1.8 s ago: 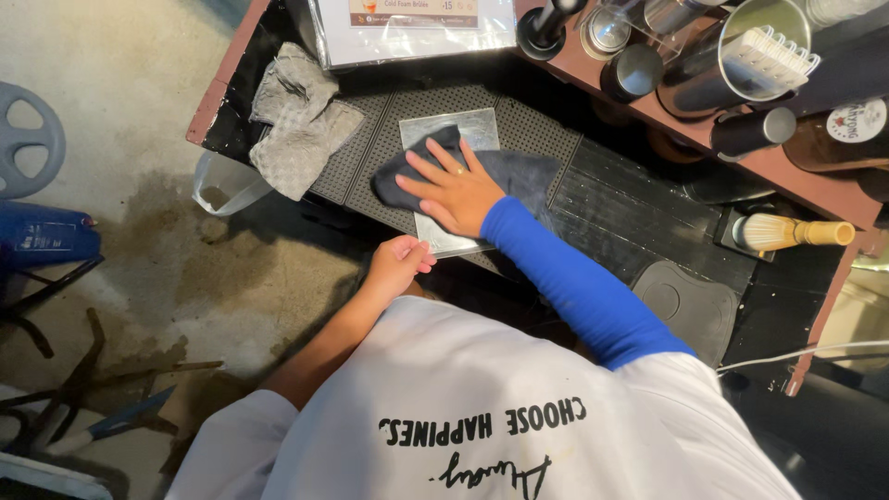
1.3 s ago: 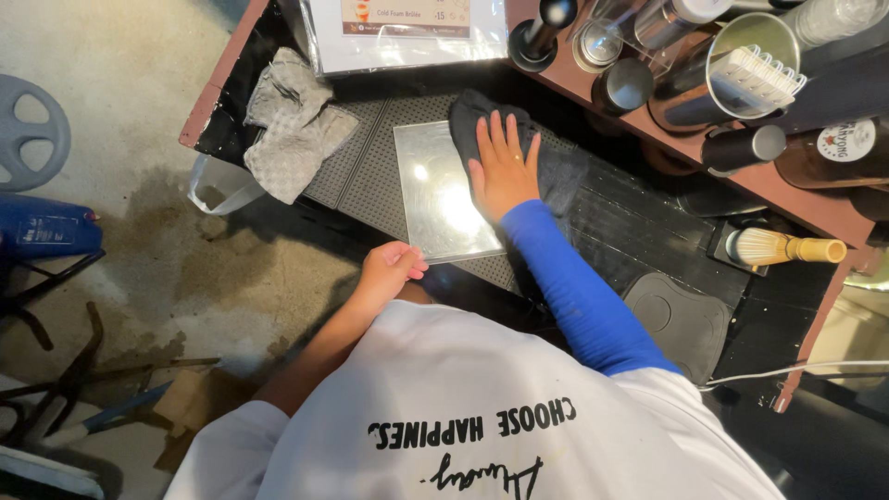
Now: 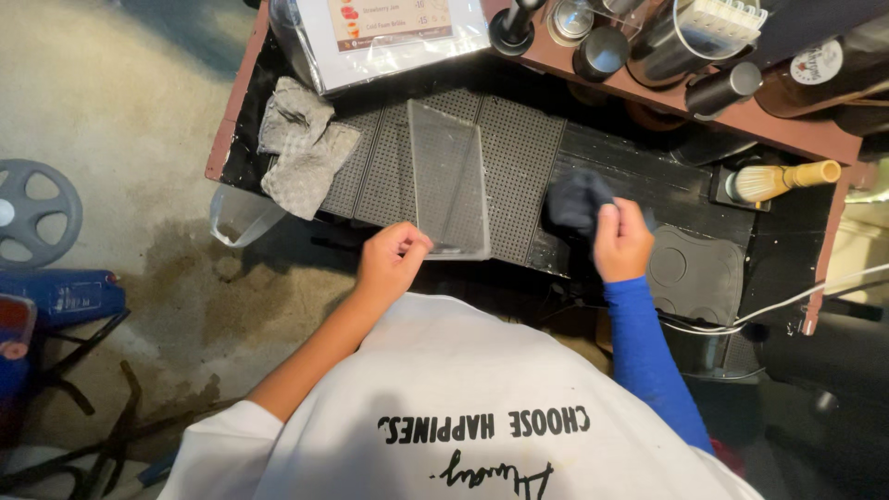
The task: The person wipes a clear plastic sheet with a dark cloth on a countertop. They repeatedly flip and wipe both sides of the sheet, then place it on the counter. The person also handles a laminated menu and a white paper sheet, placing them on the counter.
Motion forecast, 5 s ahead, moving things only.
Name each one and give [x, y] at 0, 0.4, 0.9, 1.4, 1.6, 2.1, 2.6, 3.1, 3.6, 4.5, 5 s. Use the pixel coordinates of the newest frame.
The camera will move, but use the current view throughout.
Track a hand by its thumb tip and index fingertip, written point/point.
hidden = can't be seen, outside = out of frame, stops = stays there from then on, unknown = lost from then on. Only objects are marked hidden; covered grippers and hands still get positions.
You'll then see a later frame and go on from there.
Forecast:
clear acrylic sign holder: [449, 183] [482, 184] [467, 192] [472, 196] [470, 204] [540, 155] [555, 159] [547, 163] [546, 168] [552, 159] [494, 183]
dark cloth: [576, 208] [598, 232] [573, 242] [554, 276] [500, 291] [566, 245] [573, 275] [569, 278] [573, 273] [574, 261] [537, 269]
left hand: [424, 241]/[424, 246] [447, 240]/[444, 228] [453, 251]/[454, 201] [463, 226]/[452, 151] [454, 184]/[451, 162] [456, 163]/[472, 118] [448, 171]/[460, 125] [445, 179]/[451, 136] [448, 178]/[447, 125] [465, 181]/[465, 120] [444, 180]/[447, 156]
right hand: [603, 209]/[605, 204] [641, 226]/[631, 228] [590, 228]/[597, 211] [509, 267]/[518, 256] [493, 255]/[501, 244] [580, 220]/[628, 176] [605, 238]/[688, 190] [594, 246]/[682, 203] [589, 240]/[686, 199] [591, 229]/[688, 181] [540, 204]/[583, 154]

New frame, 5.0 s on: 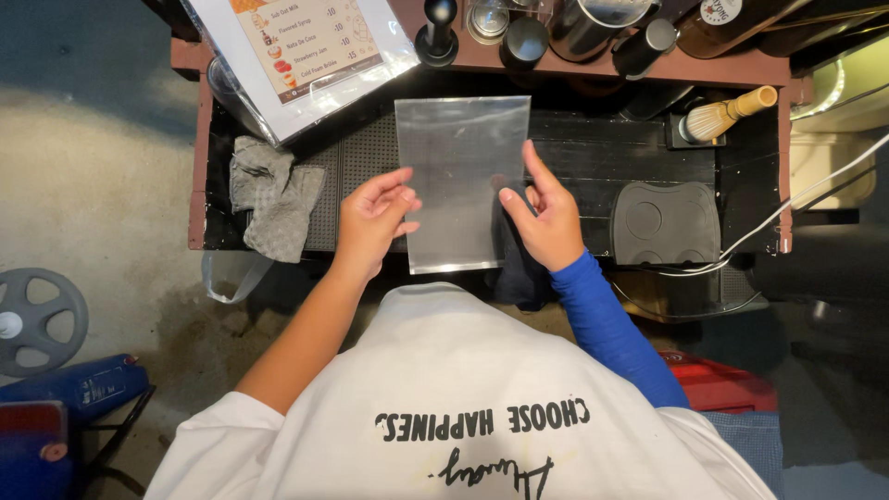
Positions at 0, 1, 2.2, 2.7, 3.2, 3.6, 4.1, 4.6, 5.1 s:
clear acrylic sign holder: [458, 186] [443, 176] [443, 176] [443, 176] [443, 176] [443, 176] [443, 176] [441, 170] [479, 191]
dark cloth: [517, 257] [516, 252] [452, 267] [447, 262] [446, 251] [446, 235] [444, 218] [447, 227] [469, 228]
left hand: [410, 197]/[408, 173] [485, 245]/[483, 215] [410, 254]/[400, 252] [403, 246]/[396, 243] [398, 223]/[393, 221] [395, 205]/[389, 202] [392, 173]/[388, 159] [405, 176]/[392, 157] [420, 204]/[419, 186]
right hand: [504, 196]/[532, 140] [537, 254]/[535, 168] [501, 247]/[509, 247] [494, 243]/[486, 216] [494, 227]/[488, 212] [495, 205]/[509, 204] [490, 170]/[490, 151] [484, 175]/[488, 151] [526, 228]/[525, 212]

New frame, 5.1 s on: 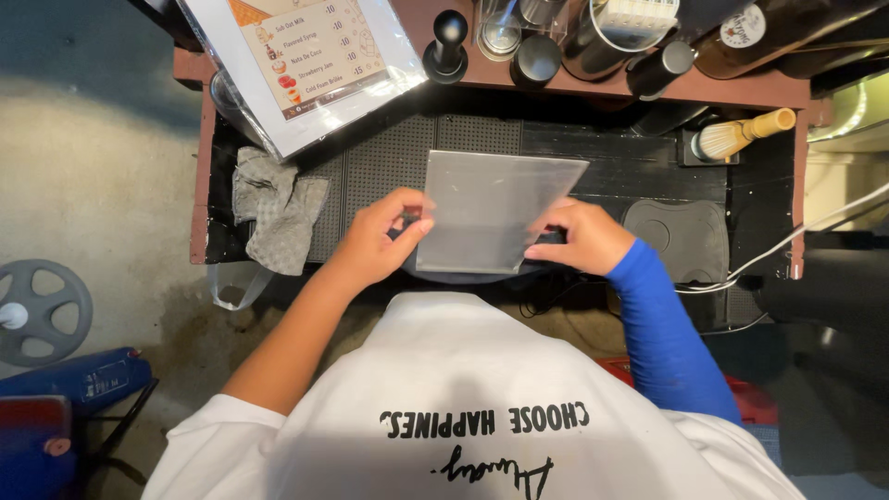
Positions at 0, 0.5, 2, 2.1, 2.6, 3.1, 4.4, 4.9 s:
clear acrylic sign holder: [486, 211] [528, 101] [495, 181] [494, 182] [485, 197] [476, 198] [478, 239] [456, 233]
dark cloth: [475, 250] [497, 192] [512, 222] [512, 223] [510, 226] [504, 228] [520, 260] [524, 240]
left hand: [426, 226]/[425, 207] [418, 140]/[410, 116] [392, 153]/[418, 115] [389, 154]/[418, 120] [381, 157]/[410, 141] [377, 166]/[402, 146] [474, 228]/[444, 210] [443, 217]/[417, 204]
right hand: [533, 251]/[533, 233] [600, 173]/[610, 162] [615, 163]/[630, 119] [617, 162]/[625, 131] [614, 157]/[599, 142] [587, 165]/[584, 142] [523, 214]/[521, 202] [566, 194]/[570, 187]

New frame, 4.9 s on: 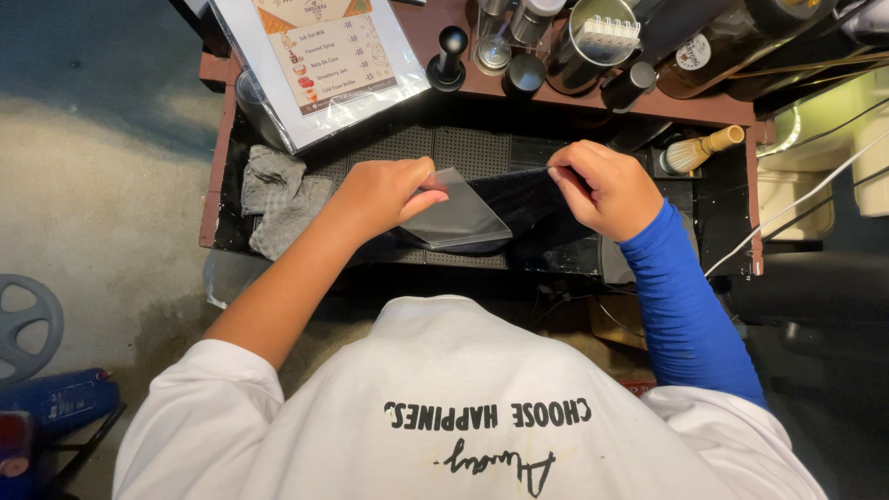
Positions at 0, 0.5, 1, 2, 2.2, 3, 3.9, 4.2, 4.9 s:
clear acrylic sign holder: [454, 212] [453, 208] [451, 205] [442, 185] [442, 183] [474, 204] [510, 183] [485, 199] [493, 143]
dark cloth: [517, 215] [518, 211] [522, 211] [512, 203] [513, 204] [486, 226] [493, 225] [484, 241] [466, 177]
left hand: [443, 198]/[420, 186] [424, 207]/[415, 192] [423, 201]/[414, 193] [414, 180]/[398, 173] [409, 174]/[395, 170] [437, 167]/[440, 161] [409, 190]/[413, 184] [435, 192]/[430, 186] [361, 79]/[364, 83]
right hand: [553, 173]/[556, 166] [548, 164]/[550, 158] [577, 169]/[579, 164] [583, 180]/[586, 177] [583, 181]/[586, 179] [515, 189]/[518, 174] [567, 188]/[561, 196] [545, 195]/[537, 205] [564, 189]/[562, 183]

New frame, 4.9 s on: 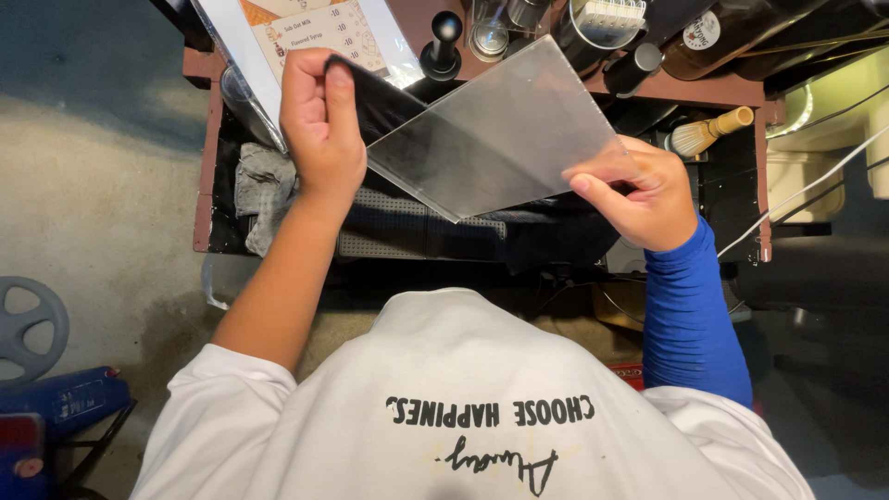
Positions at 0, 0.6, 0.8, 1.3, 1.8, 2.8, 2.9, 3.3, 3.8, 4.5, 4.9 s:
clear acrylic sign holder: [493, 136] [452, 180] [452, 181] [467, 184] [463, 187] [440, 196] [437, 195] [435, 192] [450, 201] [438, 194] [441, 167]
dark cloth: [465, 174] [496, 218] [497, 219] [488, 190] [489, 211] [478, 213] [478, 212] [470, 209] [460, 206] [463, 202] [475, 184]
left hand: [351, 73]/[355, 77] [434, 179]/[413, 111] [445, 166]/[430, 100] [433, 158]/[404, 83] [439, 184]/[421, 108] [402, 122]/[405, 118] [396, 114]/[400, 116] [377, 103]/[371, 103] [373, 105]/[367, 102] [348, 99]/[345, 119] [364, 112]/[367, 127]
right hand: [569, 183]/[567, 177] [524, 205]/[521, 185] [525, 205]/[526, 178] [593, 148]/[594, 143] [553, 163]/[558, 142] [523, 193]/[507, 157] [520, 195]/[504, 154] [522, 191]/[529, 176] [561, 146]/[568, 145] [570, 154]/[547, 127] [541, 141]/[521, 124]

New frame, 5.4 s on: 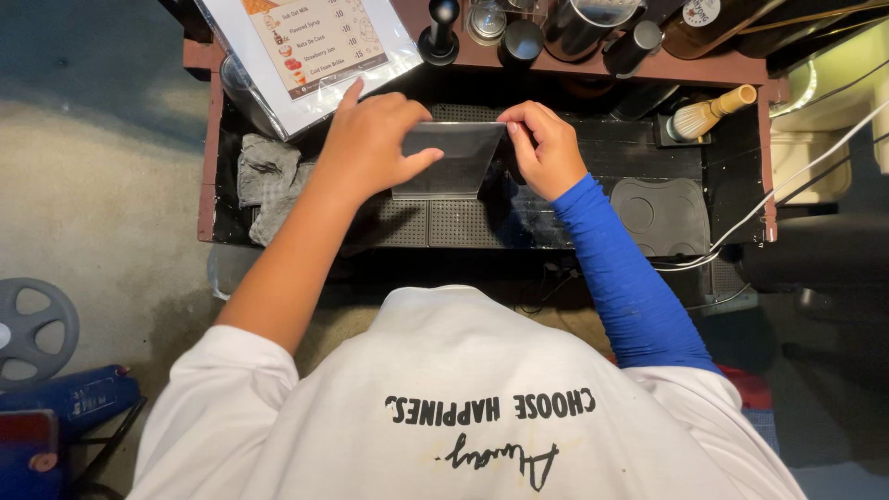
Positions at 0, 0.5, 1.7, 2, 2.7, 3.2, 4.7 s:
clear acrylic sign holder: [447, 161] [452, 165] [443, 160] [439, 149] [482, 154] [502, 161] [494, 178]
dark cloth: [479, 181] [498, 184] [498, 176] [487, 170] [502, 220] [510, 228] [501, 249]
left hand: [429, 153]/[416, 126] [443, 156]/[433, 148] [414, 152]/[411, 126] [401, 137]/[388, 116] [377, 115]/[402, 94] [391, 133]/[419, 111] [400, 165]/[431, 127]
right hand: [512, 125]/[506, 122] [509, 149]/[514, 143] [528, 183]/[531, 178] [505, 160]/[504, 147] [567, 131]/[557, 152] [598, 146]/[584, 168] [584, 146]/[568, 174]

